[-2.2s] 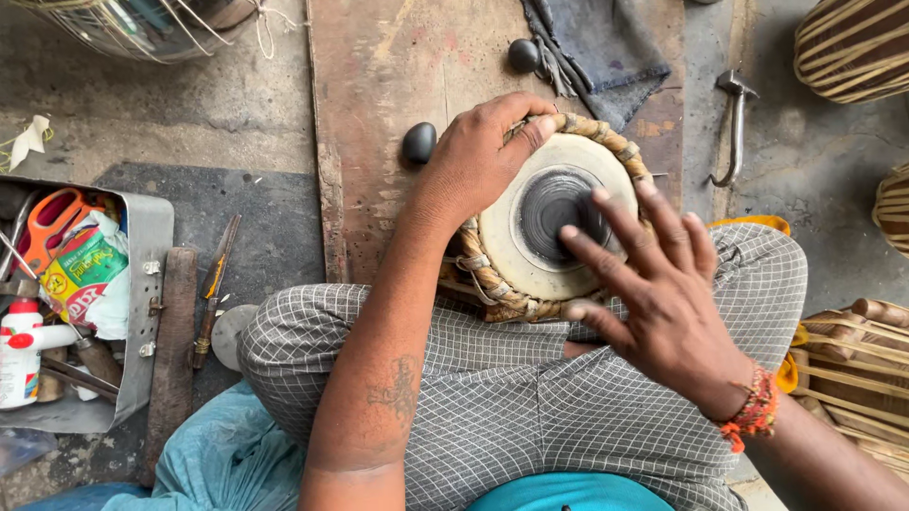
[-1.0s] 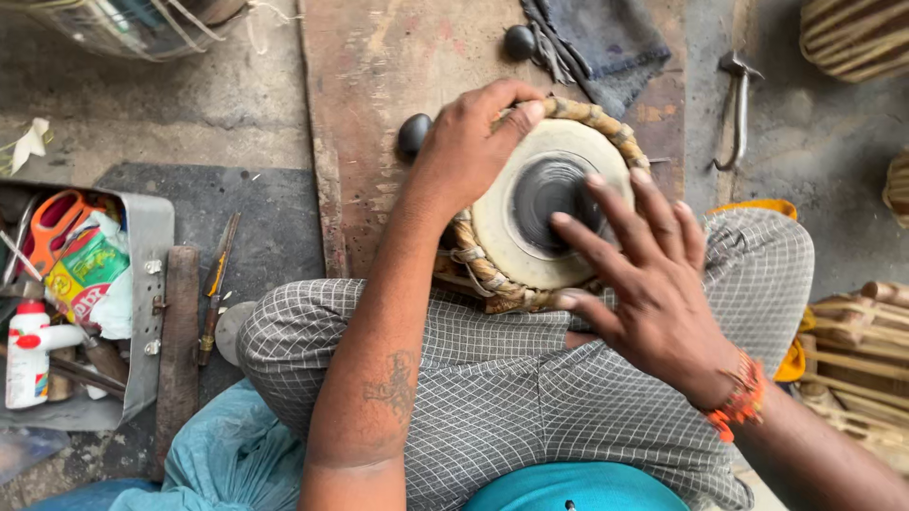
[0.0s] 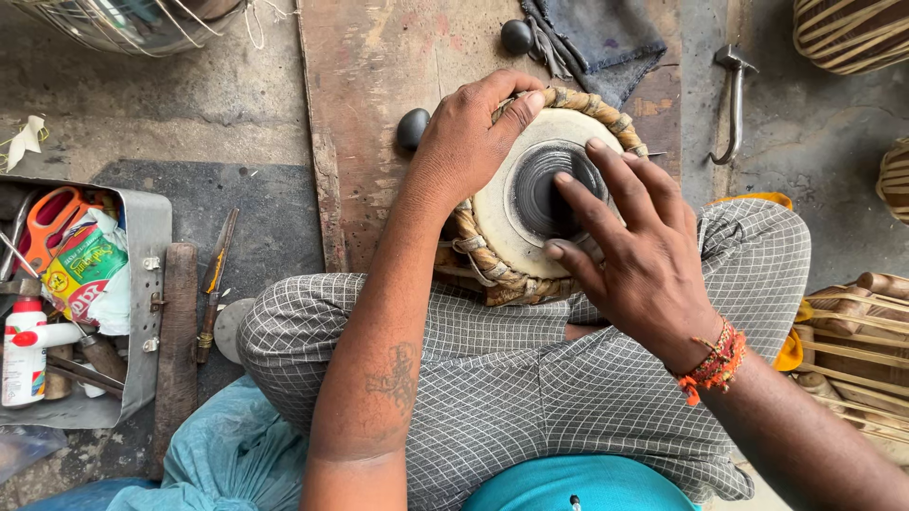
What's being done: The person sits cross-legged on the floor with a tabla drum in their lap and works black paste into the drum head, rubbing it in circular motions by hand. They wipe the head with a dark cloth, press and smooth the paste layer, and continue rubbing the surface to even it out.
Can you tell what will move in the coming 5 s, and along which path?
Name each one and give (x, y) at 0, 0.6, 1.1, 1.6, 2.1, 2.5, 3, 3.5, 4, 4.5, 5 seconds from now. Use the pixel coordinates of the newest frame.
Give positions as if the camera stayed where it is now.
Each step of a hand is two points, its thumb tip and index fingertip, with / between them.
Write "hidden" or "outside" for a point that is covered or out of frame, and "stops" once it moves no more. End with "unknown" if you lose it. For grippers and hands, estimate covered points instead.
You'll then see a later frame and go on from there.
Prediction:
left hand: (538, 101)/(531, 91) (548, 98)/(527, 55) (554, 115)/(552, 94) (551, 112)/(547, 92) (545, 111)/(542, 90) (542, 110)/(539, 89) (546, 108)/(542, 87) (542, 110)/(536, 89) (546, 110)/(537, 89) (548, 105)/(537, 89) (545, 105)/(547, 82)
right hand: (552, 252)/(562, 184) (618, 176)/(637, 107) (571, 265)/(576, 190) (557, 273)/(549, 199) (562, 270)/(558, 193) (561, 274)/(556, 194) (562, 275)/(558, 195) (555, 275)/(552, 193) (555, 287)/(545, 205) (558, 255)/(560, 196) (578, 242)/(571, 173)

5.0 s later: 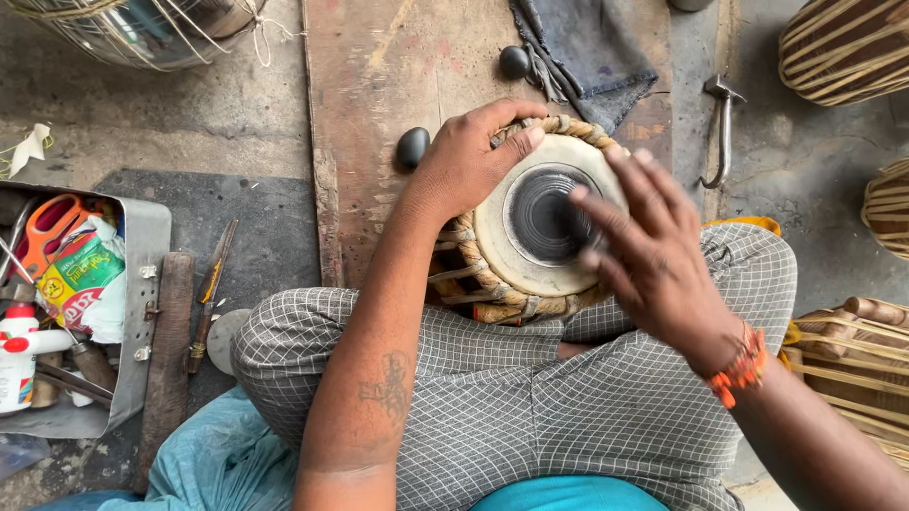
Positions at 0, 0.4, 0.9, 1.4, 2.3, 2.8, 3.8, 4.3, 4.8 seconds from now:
left hand: (541, 131)/(543, 109) (542, 133)/(540, 111) (543, 126)/(540, 109) (542, 125)/(537, 95) (538, 121)/(524, 110) (536, 129)/(517, 83) (526, 123)/(519, 96) outside/(675, 510) unknown
right hand: (571, 263)/(564, 197) (556, 290)/(546, 221) (557, 268)/(557, 206) (571, 249)/(567, 187) (557, 261)/(559, 204) (576, 231)/(581, 166) (554, 261)/(555, 203) (593, 214)/(604, 145) (554, 297)/(541, 224)

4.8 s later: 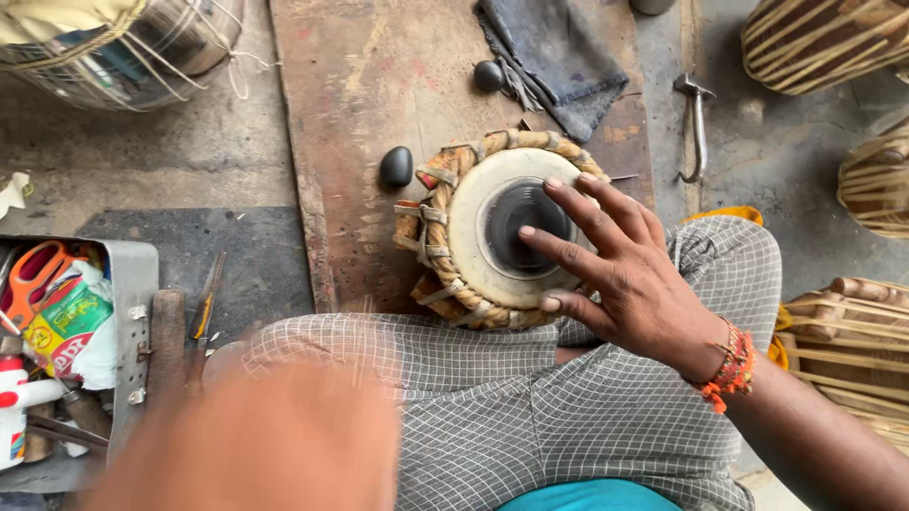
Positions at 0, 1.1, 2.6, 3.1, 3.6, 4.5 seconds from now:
right hand: (544, 305)/(525, 235) (538, 286)/(537, 219) (532, 281)/(535, 210) (548, 274)/(543, 207) (537, 302)/(519, 235) (557, 240)/(564, 173)

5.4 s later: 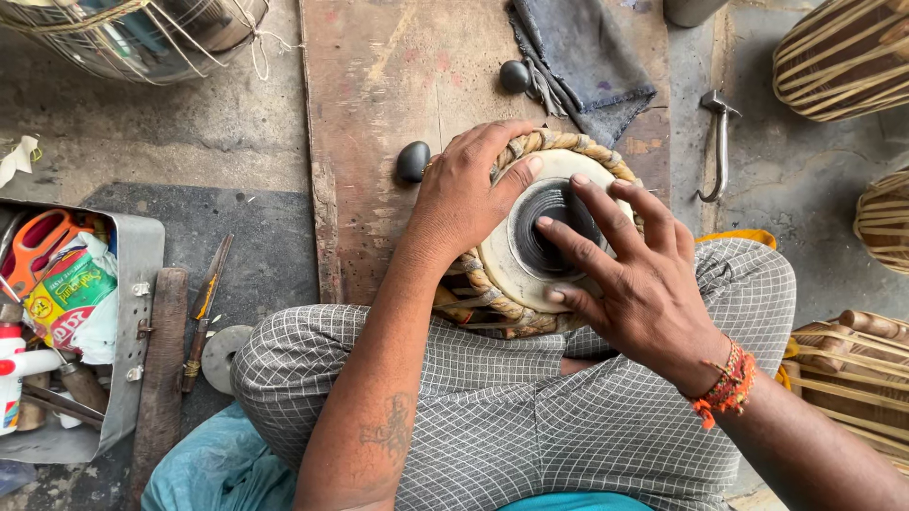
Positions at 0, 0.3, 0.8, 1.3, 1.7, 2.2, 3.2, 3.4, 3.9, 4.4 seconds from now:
left hand: (535, 161)/(526, 123) (529, 153)/(522, 123) (505, 141)/(474, 132) (529, 154)/(526, 127) (528, 153)/(525, 127) (511, 133)/(489, 132) (526, 141)/(534, 113) (526, 142)/(533, 114) (525, 141)/(533, 113) (502, 135)/(476, 115)
right hand: (555, 298)/(545, 231) (552, 279)/(553, 215) (594, 238)/(607, 170) (556, 309)/(543, 238) (550, 296)/(546, 225) (561, 267)/(571, 199) (548, 317)/(540, 240) (553, 303)/(548, 230) (552, 302)/(552, 223) (553, 315)/(552, 230)

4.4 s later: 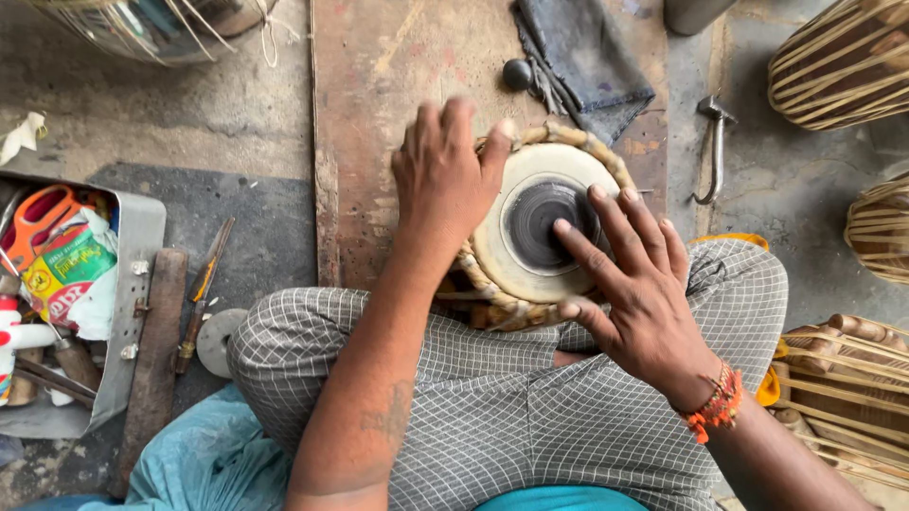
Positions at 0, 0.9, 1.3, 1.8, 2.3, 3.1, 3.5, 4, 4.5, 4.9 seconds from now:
left hand: (505, 127)/(480, 108) (531, 138)/(520, 131) (518, 140)/(491, 134) (534, 143)/(526, 123) (517, 139)/(490, 136) (524, 137)/(505, 136) (532, 138)/(528, 109) (522, 132)/(515, 123) (533, 141)/(527, 128) (519, 131)/(495, 145)

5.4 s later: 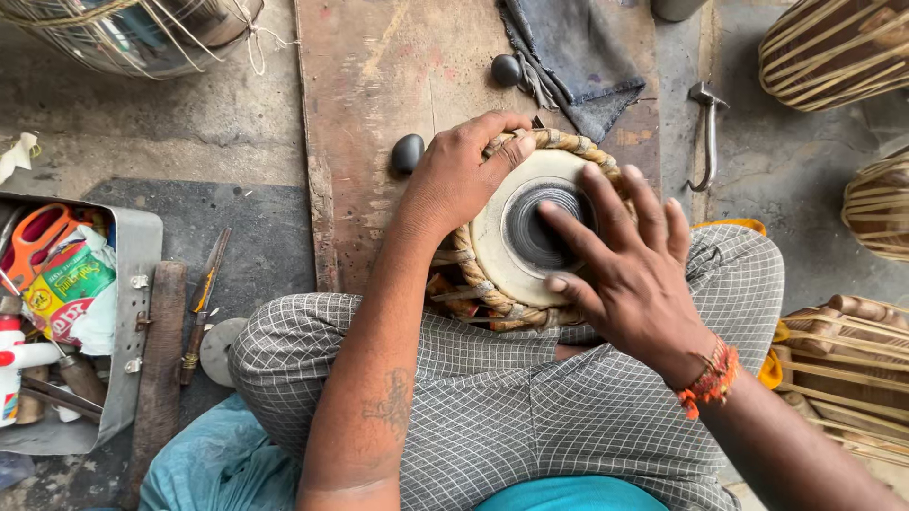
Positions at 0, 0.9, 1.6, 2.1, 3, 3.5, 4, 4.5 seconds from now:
small tabla drum with black center and braided rim: (550, 227) (542, 213) (537, 207) (536, 208) (541, 204) (541, 207) stops
left hand: (529, 141)/(523, 123) (517, 131)/(514, 117) (519, 122)/(508, 99) (493, 114)/(483, 126) (516, 118)/(510, 113) (515, 111)/(495, 84) (516, 120)/(514, 94) (505, 112)/(481, 76)
right hand: (546, 301)/(547, 224) (541, 282)/(543, 208) (530, 289)/(529, 212) (536, 283)/(539, 207) (542, 282)/(542, 206) (539, 288)/(537, 210) (544, 273)/(547, 201) (541, 295)/(543, 215)

